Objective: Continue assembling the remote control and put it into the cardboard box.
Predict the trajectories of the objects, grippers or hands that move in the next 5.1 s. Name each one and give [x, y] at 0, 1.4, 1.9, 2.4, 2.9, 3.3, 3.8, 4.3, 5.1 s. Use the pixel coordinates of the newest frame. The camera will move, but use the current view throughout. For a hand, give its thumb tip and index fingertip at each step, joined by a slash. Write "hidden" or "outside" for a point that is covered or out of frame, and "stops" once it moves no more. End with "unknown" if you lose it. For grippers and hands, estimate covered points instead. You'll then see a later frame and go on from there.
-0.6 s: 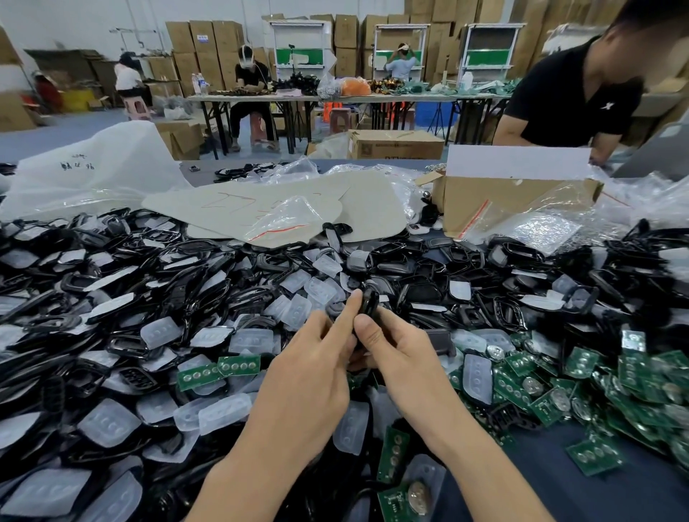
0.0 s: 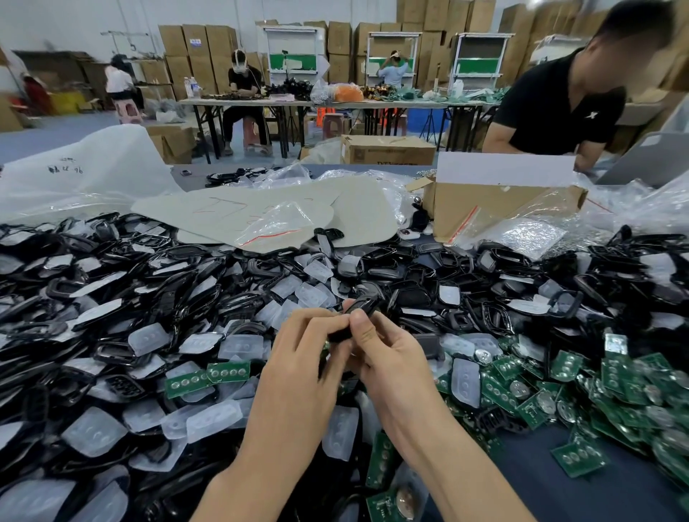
black remote control shell: [352, 321] [358, 318] [350, 320] [351, 326] [339, 322] [333, 321] [335, 331] [335, 331] [338, 326]
left hand: [348, 339]/[351, 319] [339, 334]/[339, 330] [329, 323]/[334, 312] [328, 330]/[338, 320] [326, 326]/[335, 316] [329, 327]/[346, 306] [344, 338]/[357, 308] [345, 333]/[358, 306] [338, 332]/[352, 303]
right hand: [351, 309]/[335, 311] [352, 318]/[342, 314] [342, 331]/[337, 301] [345, 324]/[343, 314] [345, 321]/[335, 301] [365, 310]/[331, 290] [357, 319]/[318, 305] [358, 321]/[321, 312] [357, 313]/[326, 310]

